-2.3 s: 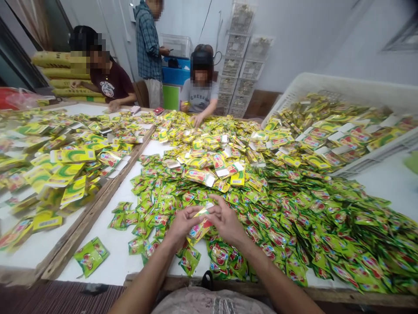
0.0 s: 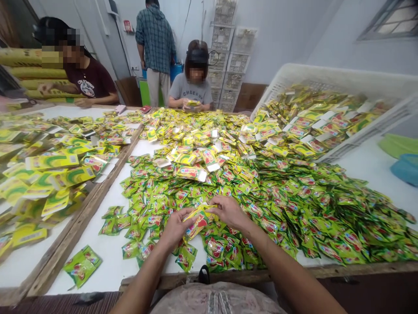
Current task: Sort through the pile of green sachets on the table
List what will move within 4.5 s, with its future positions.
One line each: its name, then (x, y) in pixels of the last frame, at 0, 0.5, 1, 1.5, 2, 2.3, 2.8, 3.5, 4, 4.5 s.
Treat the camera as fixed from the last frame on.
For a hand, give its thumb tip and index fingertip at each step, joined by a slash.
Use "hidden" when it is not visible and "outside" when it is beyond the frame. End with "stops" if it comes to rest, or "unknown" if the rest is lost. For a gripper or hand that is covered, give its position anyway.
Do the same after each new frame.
small yellow carton: (196, 223) (199, 223) (194, 222) (194, 224) (194, 223) (193, 219) (191, 224) (116, 176) stops
small yellow carton: (191, 173) (191, 173) (191, 173) (191, 173) (191, 173) (191, 173) (191, 173) (194, 174) (199, 187) (199, 187)
green sachet: hidden hidden (227, 195) (209, 209) hidden hidden hidden hidden hidden hidden
green sachet: hidden hidden hidden hidden hidden hidden hidden hidden (216, 205) (212, 212)
left hand: (199, 217)/(200, 212) (199, 217)/(200, 212) (196, 214)/(196, 211) (196, 216)/(197, 211) (199, 216)/(198, 210) (197, 211)/(195, 207) (196, 214)/(196, 208) (191, 180)/(189, 164) (215, 200)/(209, 203) (210, 211)/(205, 215)
right hand: (208, 207)/(213, 207) (215, 213)/(223, 215) (227, 199)/(222, 191) (210, 204)/(210, 209) (206, 210)/(208, 201) (209, 207)/(208, 200) (196, 211)/(196, 199) (218, 195)/(216, 191) (213, 210)/(218, 197) (213, 212)/(215, 203)

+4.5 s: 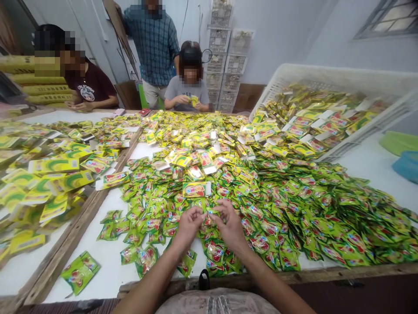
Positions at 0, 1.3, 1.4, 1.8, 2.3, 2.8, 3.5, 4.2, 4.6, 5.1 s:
small yellow carton: (197, 189) (197, 189) (197, 189) (197, 189) (197, 189) (200, 191) (200, 210) (197, 214) (196, 218) (195, 220)
green sachet: (210, 214) (207, 209) (205, 209) (205, 218) (209, 219) (226, 200) (213, 198) hidden hidden hidden
yellow sachet: hidden (248, 174) (247, 176) (210, 217) (210, 215) (229, 195) (214, 193) (206, 194) (205, 199) hidden
left hand: (208, 213)/(203, 217) (211, 207)/(208, 204) (208, 206)/(204, 201) (202, 213)/(206, 207) (214, 216)/(208, 210) (196, 194)/(196, 187) (202, 204)/(198, 203) (203, 207)/(203, 198) (203, 210)/(203, 202) (202, 210)/(201, 203)
right hand: (212, 214)/(214, 204) (246, 175)/(250, 172) (242, 177)/(246, 175) (209, 213)/(210, 212) (207, 216)/(208, 218) (222, 193)/(223, 194) (209, 196)/(211, 195) (207, 198)/(206, 198) (207, 203)/(207, 208) (200, 210)/(199, 211)

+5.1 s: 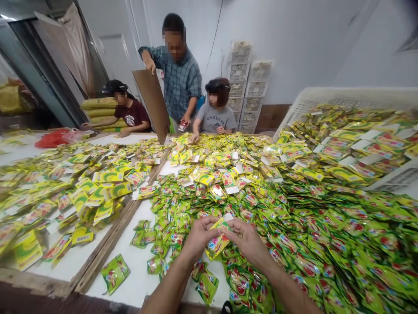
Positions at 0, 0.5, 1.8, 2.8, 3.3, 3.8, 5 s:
small yellow carton: (219, 239) (130, 170) hidden hidden hidden hidden hidden
small yellow carton: hidden hidden (214, 229) (209, 227) (219, 238) (222, 242) (218, 241)
green sachet: hidden hidden hidden (273, 196) (238, 225) (233, 224) hidden
left hand: (226, 230)/(224, 223) (153, 174)/(138, 168) (214, 223)/(211, 221) (212, 224)/(208, 216) (222, 234)/(222, 225) (226, 235)/(226, 228) (221, 228)/(222, 222)
right hand: (223, 229)/(222, 230) (240, 214)/(240, 214) (243, 208)/(247, 207) (264, 196)/(267, 192) (234, 225)/(235, 223) (227, 224)/(231, 221) (221, 231)/(222, 214)

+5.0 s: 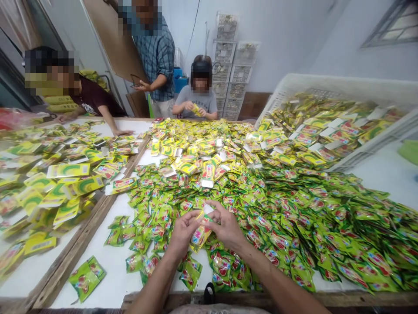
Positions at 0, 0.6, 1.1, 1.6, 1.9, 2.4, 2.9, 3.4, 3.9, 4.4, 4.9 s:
small yellow carton: (208, 173) (209, 174) (200, 217) (185, 203) (181, 210) (192, 217) (195, 231) (194, 218) (196, 227) (202, 242) (201, 242)
yellow sachet: hidden hidden hidden hidden hidden hidden hidden hidden (231, 206) (227, 211) (219, 221)
right hand: (204, 221)/(205, 204) (211, 177)/(218, 171) (206, 213)/(206, 211) (205, 191)/(205, 193) (206, 195)/(206, 184) (208, 219)/(206, 210) (238, 191)/(236, 190) (224, 186)/(223, 180) (226, 209)/(225, 202) (219, 207)/(220, 213) (211, 213)/(211, 215)

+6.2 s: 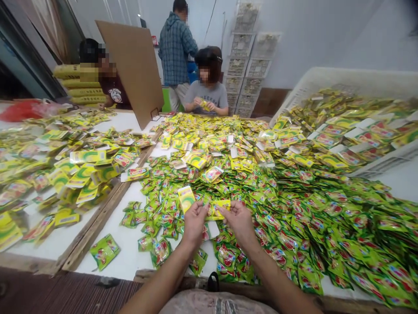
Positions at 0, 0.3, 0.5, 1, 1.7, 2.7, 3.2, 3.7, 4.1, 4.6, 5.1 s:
small yellow carton: (209, 230) (209, 230) (209, 230) (204, 229) (202, 229) hidden hidden (209, 215) (205, 217) (204, 208) (207, 212)
yellow sachet: (220, 208) (217, 207) (222, 206) (222, 221) (223, 215) hidden hidden (220, 208) (219, 201) (218, 193) hidden
left hand: (211, 204)/(207, 207) (212, 204)/(204, 205) (209, 210)/(202, 203) (204, 238)/(199, 225) (206, 226)/(198, 225) unknown
right hand: (218, 206)/(223, 210) (213, 207)/(215, 202) (217, 208)/(217, 203) (219, 222)/(219, 219) (219, 218)/(217, 213) unknown

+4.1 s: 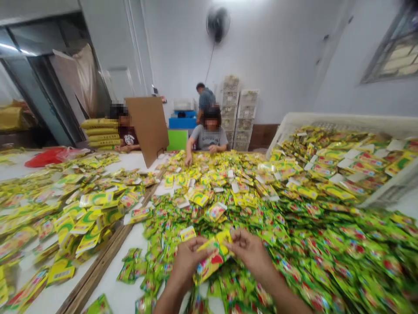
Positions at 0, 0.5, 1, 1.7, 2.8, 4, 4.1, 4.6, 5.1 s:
small yellow carton: (209, 260) (208, 249) (212, 254) (129, 207) hidden hidden hidden hidden hidden
small yellow carton: (188, 235) (188, 235) (188, 235) (188, 235) (208, 249) (203, 259) (203, 261) (206, 262) (201, 260)
yellow sachet: (223, 240) (221, 231) hidden hidden hidden hidden hidden hidden hidden
left hand: (216, 246)/(212, 243) (213, 241)/(208, 235) (215, 249)/(211, 243) (146, 206)/(129, 200) (207, 245)/(208, 238) (206, 255)/(206, 250) (206, 254)/(208, 250) (212, 257)/(214, 254) (216, 258)/(214, 251)
right hand: (224, 239)/(232, 242) (220, 238)/(229, 237) (215, 255)/(211, 252) (223, 220)/(222, 216) (222, 236)/(228, 241) (220, 245)/(220, 243) (219, 247)/(221, 249) (223, 252)/(226, 256) (213, 257)/(213, 244)

